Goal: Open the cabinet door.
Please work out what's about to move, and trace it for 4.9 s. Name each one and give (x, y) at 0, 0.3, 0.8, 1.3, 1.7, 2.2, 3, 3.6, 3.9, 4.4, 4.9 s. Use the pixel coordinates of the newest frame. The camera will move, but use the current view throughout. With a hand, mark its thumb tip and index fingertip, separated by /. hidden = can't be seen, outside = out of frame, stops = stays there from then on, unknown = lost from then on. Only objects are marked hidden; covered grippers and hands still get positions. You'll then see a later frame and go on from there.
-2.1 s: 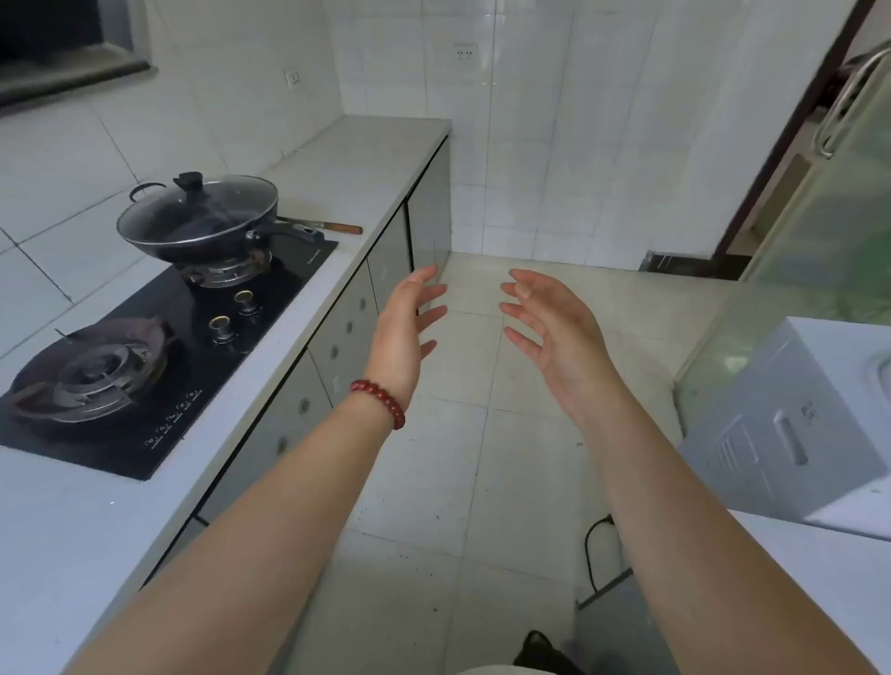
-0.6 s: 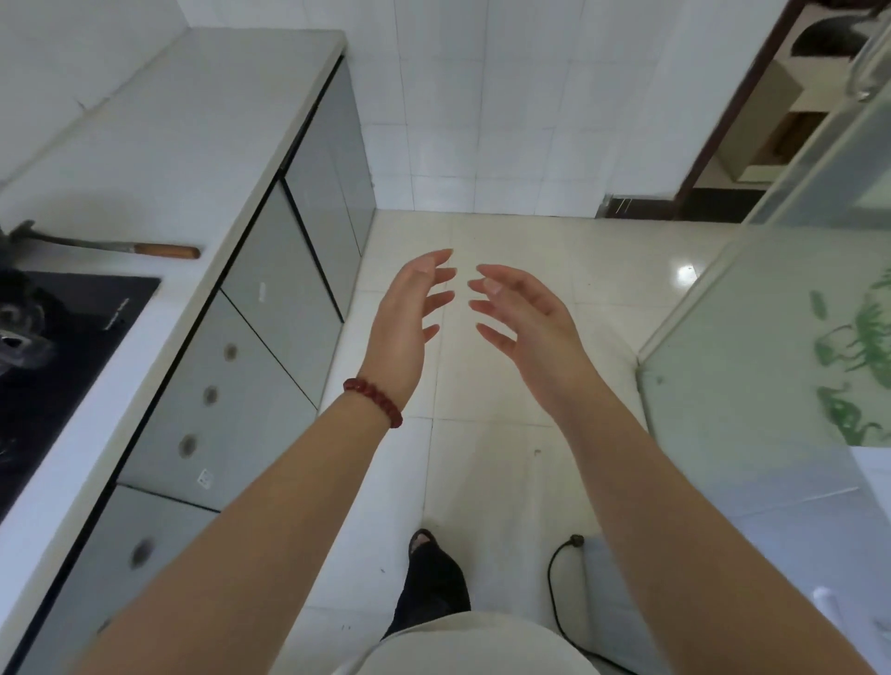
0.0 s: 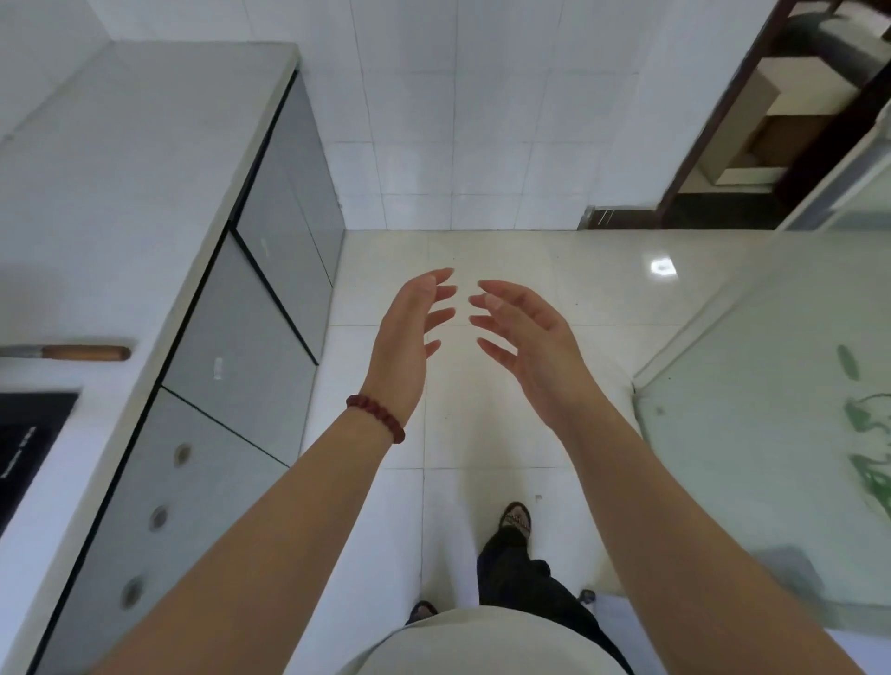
left hand: (430, 278)/(456, 271) (450, 188)/(474, 187) (440, 123)/(453, 130) (354, 53)/(368, 61) (319, 37)/(330, 45) (298, 48)/(299, 53) (229, 108)/(231, 115) (211, 146)/(217, 150) (224, 168)/(228, 168) (227, 207)/(234, 203) (220, 206)/(232, 203)
right hand: (484, 299)/(477, 287) (500, 200)/(491, 194) (473, 132)/(464, 131) (385, 55)/(378, 56) (343, 38)/(334, 40) (313, 48)/(306, 47) (250, 114)/(241, 116) (236, 141)/(229, 144) (241, 155)/(236, 156) (248, 189)/(243, 196) (253, 197)/(239, 196)

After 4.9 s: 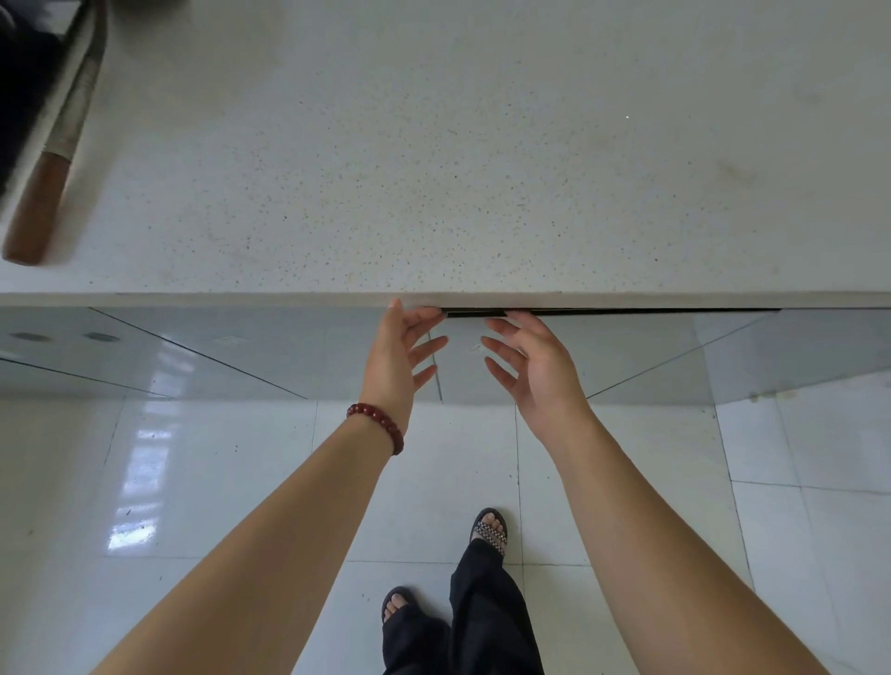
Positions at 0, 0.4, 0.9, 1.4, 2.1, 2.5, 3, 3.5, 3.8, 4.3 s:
grey cabinet door with black frame, right-hinged: (578, 353) (582, 367) (587, 387) (588, 402) (630, 438) (656, 447) (681, 461) (708, 466) stops
left hand: (398, 299)/(443, 312) (391, 350)/(438, 369) (413, 436)/(451, 432) (467, 529)/(493, 503) (623, 647)/(651, 642) outside/(719, 661) outside outside outside/(823, 648) (572, 466)/(604, 460)
right hand: (503, 337)/(500, 310) (505, 412)/(508, 344) (536, 482)/(531, 408) (575, 546)/(565, 471) (717, 658)/(691, 613) outside outside outside outside (689, 489)/(655, 470)

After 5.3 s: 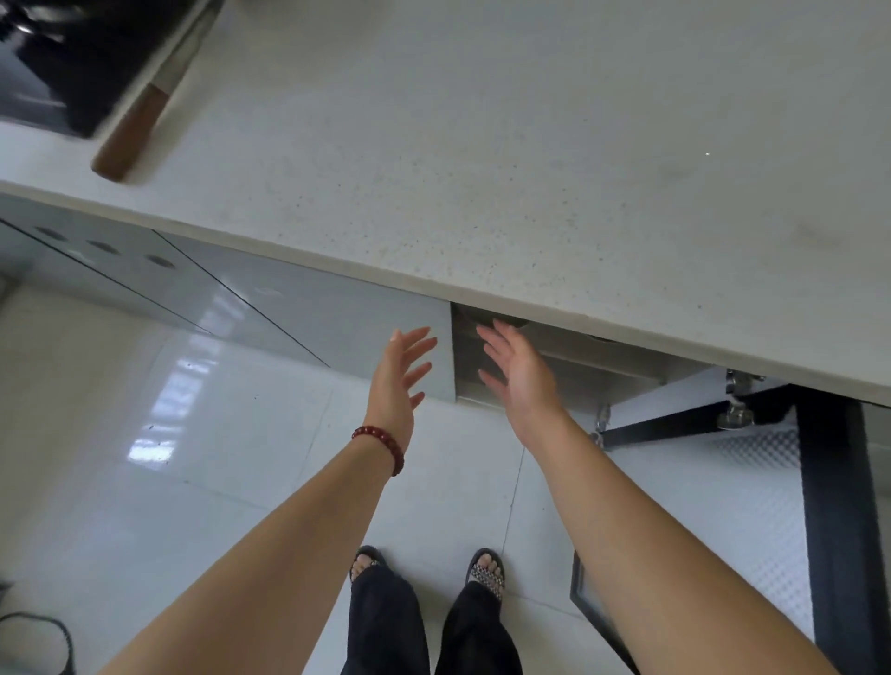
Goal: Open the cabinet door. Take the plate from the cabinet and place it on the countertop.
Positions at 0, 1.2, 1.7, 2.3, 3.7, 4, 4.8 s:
grey cabinet door with black frame, left-hinged: (341, 319) (317, 345) (284, 363) (206, 389) (236, 358) stops
left hand: (395, 334)/(430, 331) (279, 428)/(329, 418) (138, 528)/(201, 511) outside outside/(86, 465) (185, 417)/(242, 403) (418, 323)/(443, 321)
right hand: (506, 326)/(485, 317) (443, 419)/(420, 403) (356, 505)/(334, 484) (125, 566)/(114, 555) (236, 453)/(212, 442) (377, 405)/(331, 403) (509, 349)/(478, 339)

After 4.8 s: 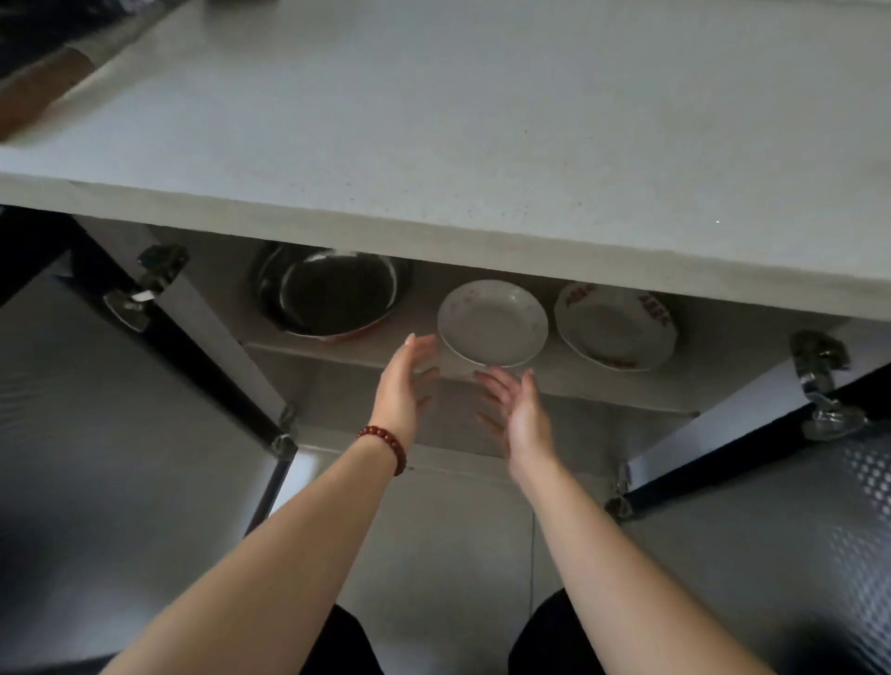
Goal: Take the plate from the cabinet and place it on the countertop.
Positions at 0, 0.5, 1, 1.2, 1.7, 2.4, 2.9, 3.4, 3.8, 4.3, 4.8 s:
round white plate with small pink flowers: (493, 323) (493, 323) (493, 323) (491, 328) (490, 343) (492, 355) (488, 365) (447, 410) (286, 389) outside hidden
left hand: (412, 339)/(443, 338) (425, 343)/(452, 340) (433, 332)/(450, 328) (433, 330)/(449, 326) (428, 345)/(436, 342) (417, 336)/(425, 339) (409, 331)/(427, 336) (309, 357)/(342, 373) outside/(62, 355) unknown
right hand: (525, 373)/(484, 367) (526, 364)/(492, 353) (557, 367)/(538, 350) (556, 358)/(542, 341) (559, 365)/(550, 348) (572, 363)/(561, 352) (579, 362)/(561, 352) (571, 376)/(544, 375) (496, 278)/(453, 300) outside/(2, 58) unknown

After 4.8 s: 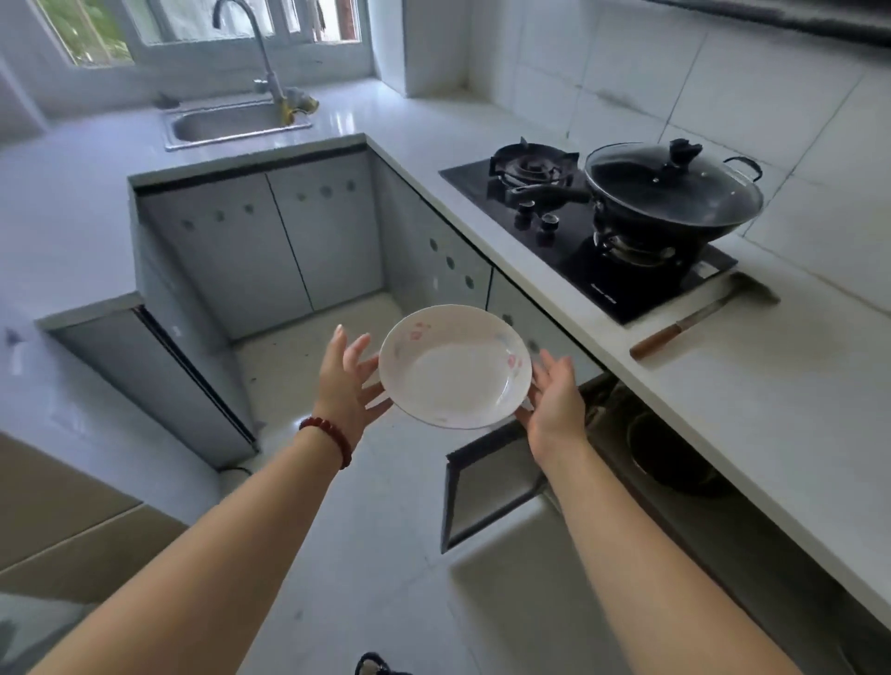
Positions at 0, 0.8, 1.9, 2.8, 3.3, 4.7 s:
round white plate with small pink flowers: (455, 366) (320, 219) (360, 90) (432, 67) (456, 78) (463, 95)
left hand: (343, 328)/(373, 333) (234, 186)/(266, 206) (320, 65)/(337, 83) (407, 45)/(417, 61) (437, 57)/(445, 74) (446, 77)/(452, 89)
right hand: (560, 357)/(539, 350) (393, 206)/(387, 210) (404, 90)/(393, 90) (465, 71)/(456, 71) (485, 83)/(474, 83) (490, 98)/(487, 100)

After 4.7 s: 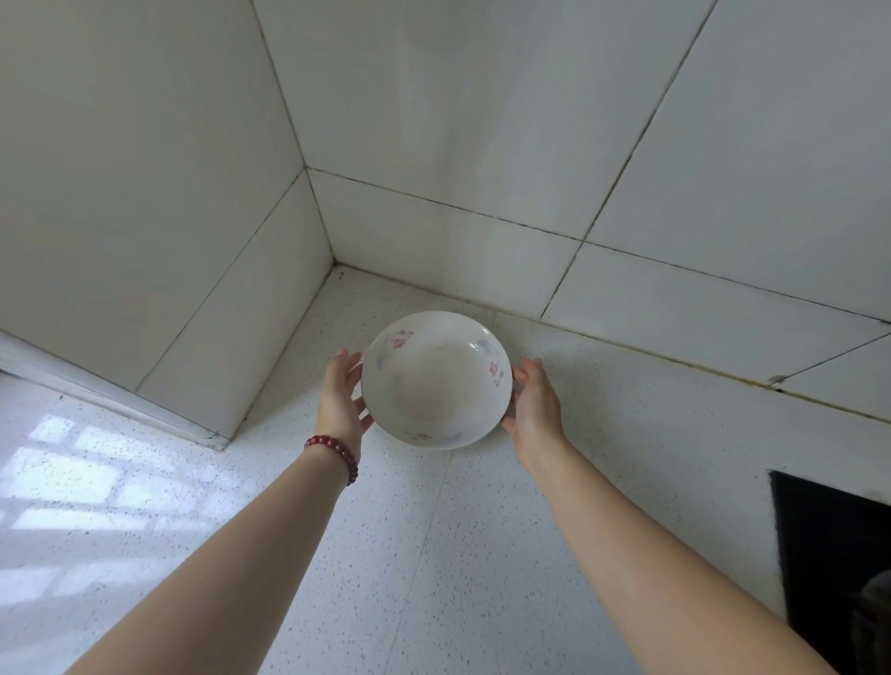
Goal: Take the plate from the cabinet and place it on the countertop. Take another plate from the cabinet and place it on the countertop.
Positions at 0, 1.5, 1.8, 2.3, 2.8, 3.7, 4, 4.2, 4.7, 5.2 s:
round white plate with small pink flowers: (436, 380) (447, 409) (447, 409) hidden hidden hidden hidden hidden hidden hidden
left hand: (340, 351)/(361, 352) outside/(802, 578) outside unknown
right hand: (531, 361)/(512, 360) outside outside unknown

